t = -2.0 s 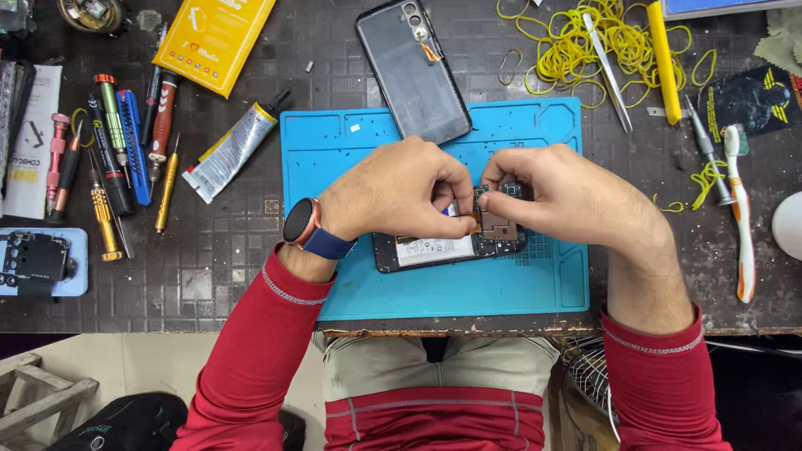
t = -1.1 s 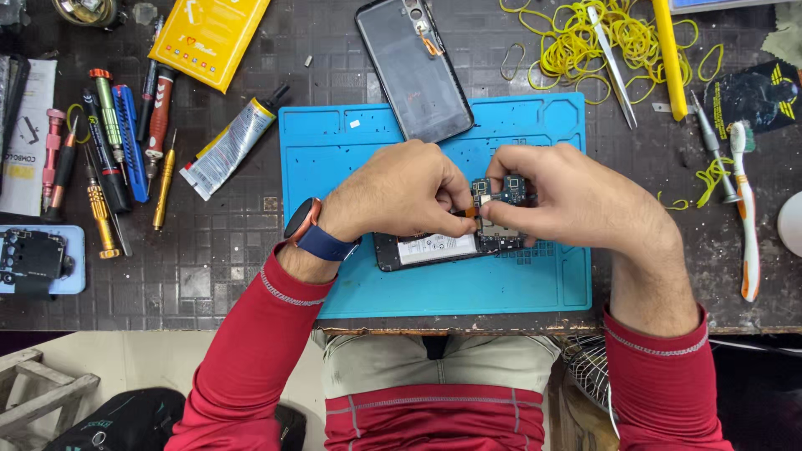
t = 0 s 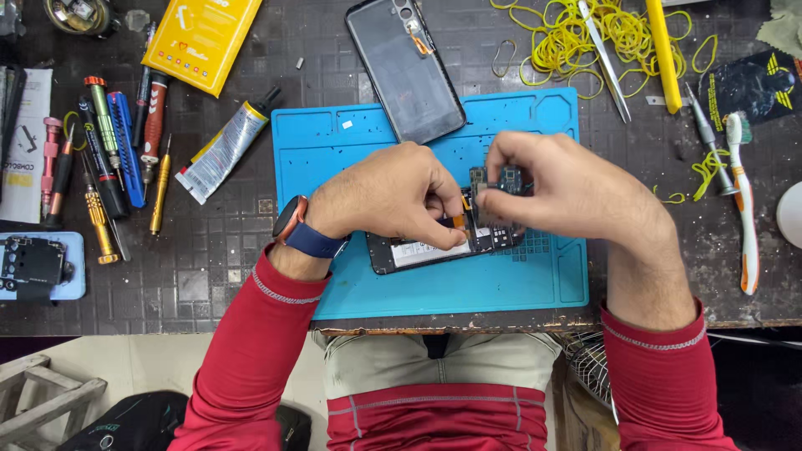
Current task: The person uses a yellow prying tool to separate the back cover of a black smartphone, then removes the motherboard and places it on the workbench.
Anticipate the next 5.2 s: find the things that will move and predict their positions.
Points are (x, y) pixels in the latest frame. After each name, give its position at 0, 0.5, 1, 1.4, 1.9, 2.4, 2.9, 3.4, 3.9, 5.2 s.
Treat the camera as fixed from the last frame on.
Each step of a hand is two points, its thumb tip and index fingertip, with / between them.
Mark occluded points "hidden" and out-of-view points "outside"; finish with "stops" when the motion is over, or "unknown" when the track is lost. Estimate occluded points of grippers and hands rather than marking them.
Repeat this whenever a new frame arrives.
phone motherboard: (496, 198) (530, 116) (501, 129) (498, 153) (506, 154) (487, 164) (488, 152) (485, 158) (486, 137) (495, 122)
opened black smartphone body with battery: (444, 236) (443, 228) (437, 244) (440, 247) (440, 247) (440, 247) (440, 251) (445, 262) stops
left hand: (454, 245)/(447, 228) (460, 237)/(455, 183) (464, 240)/(462, 200) (449, 126)/(473, 185) (475, 160)/(468, 186) (469, 145)/(465, 182) (457, 177)/(472, 188) (450, 180)/(472, 184) (463, 144)/(478, 154) (451, 126)/(456, 130)
right hand: (484, 195)/(495, 181) (525, 112)/(529, 101) (510, 141)/(514, 107) (522, 158)/(528, 148) (551, 124)/(542, 135) (510, 159)/(503, 123) (527, 150)/(517, 114) (507, 137)/(495, 116) (535, 113)/(509, 86) (529, 84)/(502, 85)

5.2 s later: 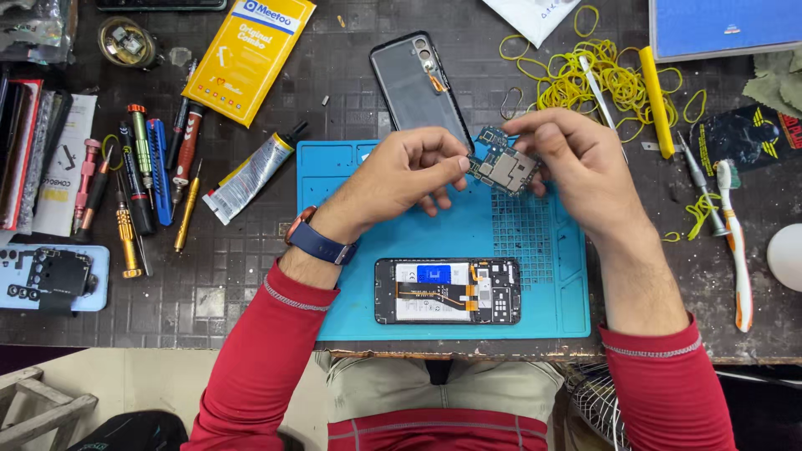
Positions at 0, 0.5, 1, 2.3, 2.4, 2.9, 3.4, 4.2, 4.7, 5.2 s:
phone motherboard: (504, 162) (500, 138) (509, 132) (515, 164) (516, 178) (501, 240) (461, 134) (442, 119) stops
left hand: (463, 163)/(467, 167) (454, 143)/(462, 145) (463, 154)/(467, 154) (471, 175)/(468, 191) (471, 197)/(473, 203) (487, 242)/(484, 240) (447, 133)/(444, 149) (435, 118)/(430, 115) (468, 154)/(464, 144) (485, 191)/(486, 175)
right hand: (536, 129)/(511, 129) (522, 158)/(516, 125) (537, 143)/(540, 104) (555, 140)/(549, 154) (550, 148)/(548, 166) (507, 200)/(525, 222) (547, 128)/(535, 161) (539, 134)/(530, 160) (529, 144)/(524, 164) (489, 252)/(492, 257)

